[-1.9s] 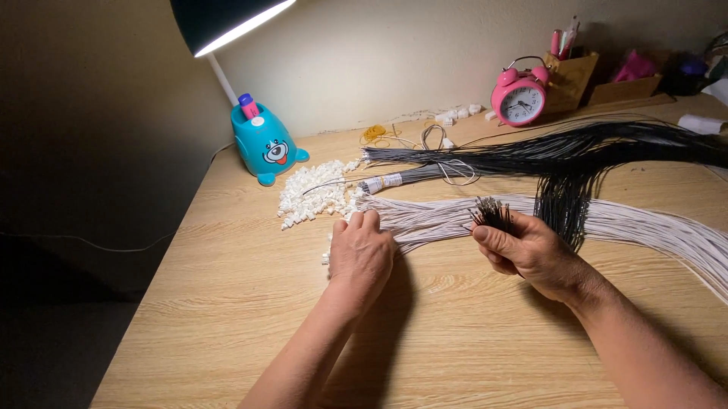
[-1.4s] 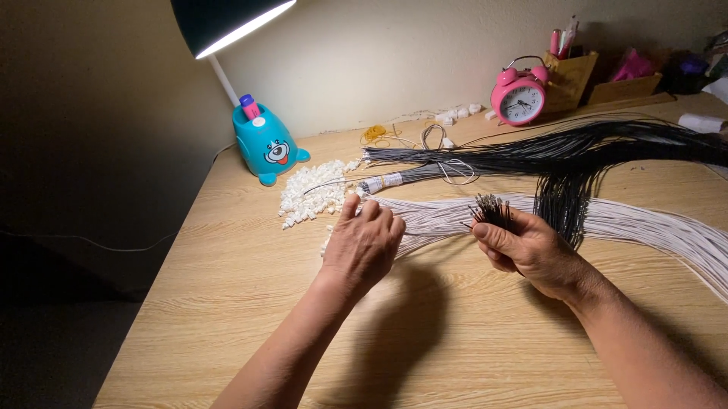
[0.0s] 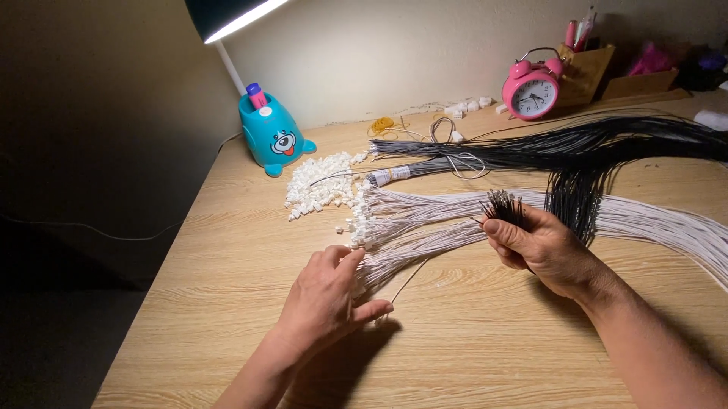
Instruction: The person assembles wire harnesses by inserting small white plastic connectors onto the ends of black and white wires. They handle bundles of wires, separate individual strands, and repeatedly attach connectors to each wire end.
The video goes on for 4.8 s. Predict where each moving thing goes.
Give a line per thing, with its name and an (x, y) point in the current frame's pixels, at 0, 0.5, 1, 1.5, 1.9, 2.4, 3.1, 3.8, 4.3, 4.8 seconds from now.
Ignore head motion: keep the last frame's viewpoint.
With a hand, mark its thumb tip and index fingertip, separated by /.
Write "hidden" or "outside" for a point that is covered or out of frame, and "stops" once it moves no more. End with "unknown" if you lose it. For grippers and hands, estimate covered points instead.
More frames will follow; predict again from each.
bundle of black wires: (574, 202) (574, 202) (569, 212) (566, 215) (533, 224) (534, 231) (550, 209) (598, 151) (585, 136) (553, 182)
bundle of white wires with connectors: (529, 204) (528, 205) (518, 214) (518, 213) (500, 212) (500, 212) (500, 212) (568, 214) (634, 197) (598, 208)
left hand: (390, 308)/(361, 255) (354, 260)/(361, 255) (361, 337)/(361, 270) (378, 301)/(364, 250) (381, 314)/(352, 243) (347, 284)/(352, 275) (451, 238)/(446, 203) (661, 233)/(660, 207) outside unknown
right hand: (487, 225)/(486, 231) (479, 230)/(485, 245) (461, 268)/(464, 276) (457, 270)/(466, 279) (393, 299)/(387, 303) (414, 283)/(428, 292) (441, 236)/(444, 242) (445, 162)/(447, 153) (447, 143)/(460, 151) (430, 221)/(448, 233)

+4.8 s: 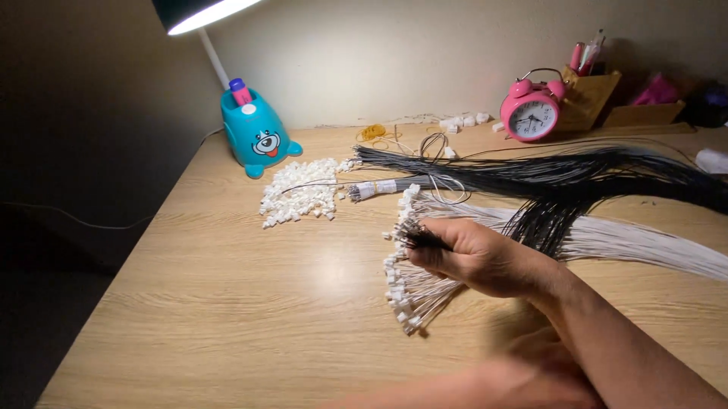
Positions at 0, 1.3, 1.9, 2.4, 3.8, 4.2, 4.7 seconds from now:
bundle of black wires: (544, 223) (539, 247) (539, 244) (540, 244) (531, 251) stops
right hand: (408, 249)/(426, 265) (408, 247)/(417, 262) (404, 246)/(415, 263) (405, 242)/(418, 267) (408, 274)/(416, 277) (410, 277)/(416, 281) (414, 278)/(419, 282)

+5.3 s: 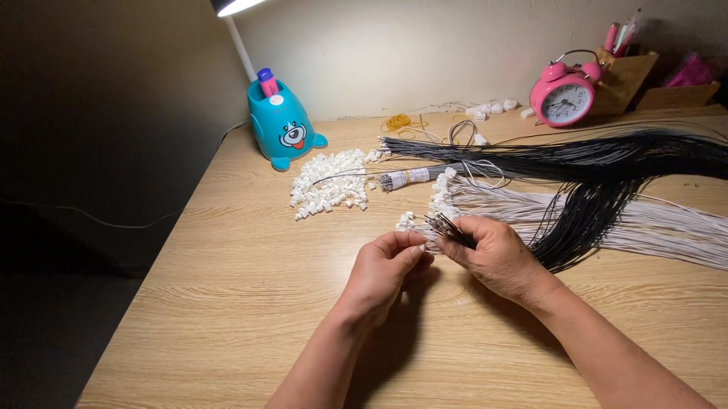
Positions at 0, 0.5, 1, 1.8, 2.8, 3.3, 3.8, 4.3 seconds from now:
white wire strand with connector: (429, 249) (434, 252) (436, 253) (438, 255) (432, 258) (437, 258) (472, 297) (461, 298)
left hand: (421, 251)/(426, 241) (426, 255)/(430, 245) (427, 253)/(431, 244) (425, 254)/(431, 246) (427, 255)/(429, 249) (431, 256)/(433, 249) (455, 312)/(456, 311) (451, 260)/(449, 256)
right hand: (440, 241)/(444, 244) (445, 254)/(445, 252) (451, 261)/(447, 253) (449, 261)/(449, 252) (438, 270)/(443, 254) (443, 262)/(445, 257) (450, 252)/(447, 251) (437, 269)/(446, 267)

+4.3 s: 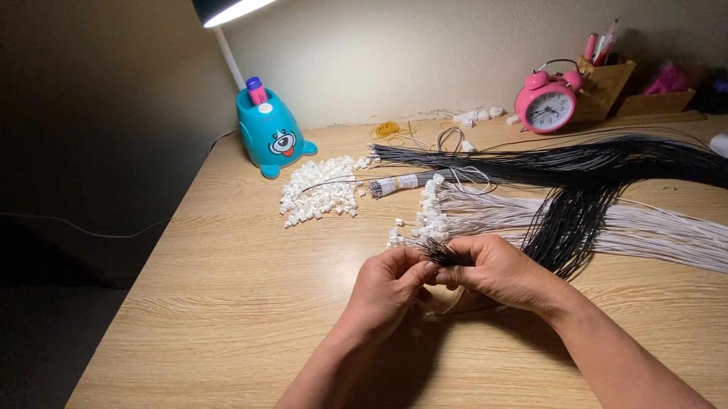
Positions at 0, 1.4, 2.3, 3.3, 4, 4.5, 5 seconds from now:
white wire strand with connector: hidden (406, 275) (414, 267) (428, 263) stops
left hand: (439, 267)/(437, 263) (397, 286)/(395, 272) (402, 267)/(401, 270) (416, 261)/(421, 255) stops
right hand: (425, 276)/(434, 274) (440, 256)/(448, 263) (439, 255)/(450, 266) (441, 252)/(445, 252) (444, 263)/(445, 262) stops

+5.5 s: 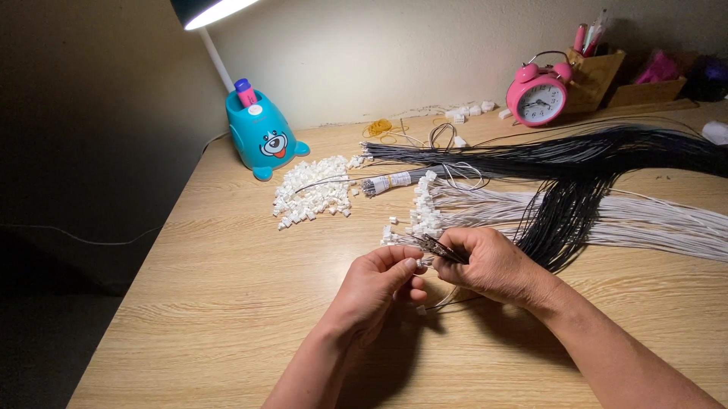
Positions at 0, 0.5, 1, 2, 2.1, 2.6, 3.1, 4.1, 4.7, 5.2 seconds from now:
right hand: (435, 267)/(439, 265) (437, 273)/(439, 269) (432, 267)/(437, 264) (433, 254)/(441, 263) (431, 259)/(446, 262) (430, 247)/(457, 257) (429, 254)/(452, 264) (428, 252)/(448, 262) (426, 254)/(453, 262) (427, 252)/(456, 263)

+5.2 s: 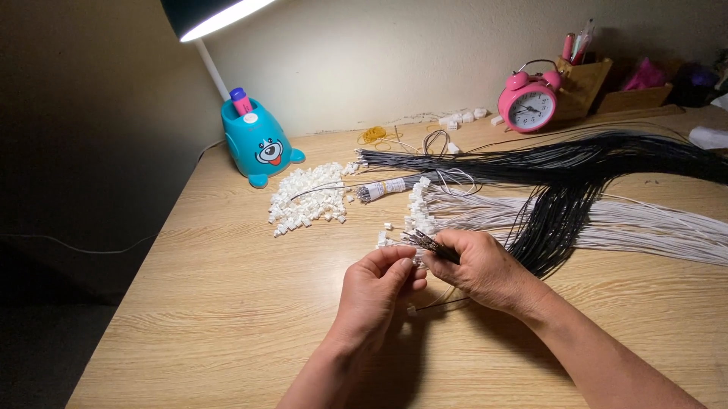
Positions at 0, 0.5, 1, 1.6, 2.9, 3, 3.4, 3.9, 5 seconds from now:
white wire strand with connector: (420, 262) (421, 268) (434, 289) (434, 299) stops
white wire strand with connector: hidden hidden hidden hidden (405, 276) (406, 276) (413, 268) stops
left hand: (410, 258)/(415, 254) (417, 265)/(421, 260) (418, 278)/(425, 277) (404, 258)/(404, 260) (394, 294)/(393, 288) (392, 293)/(392, 295) (397, 272)/(398, 269) (406, 267)/(409, 255) (407, 269)/(407, 257)
right hand: (422, 258)/(451, 268) (419, 261)/(454, 269) (424, 257)/(432, 266) (408, 260)/(420, 272) (433, 237)/(435, 248) (432, 237)/(440, 249) (426, 253)/(426, 258) (423, 251)/(427, 253) (424, 259)/(434, 267)

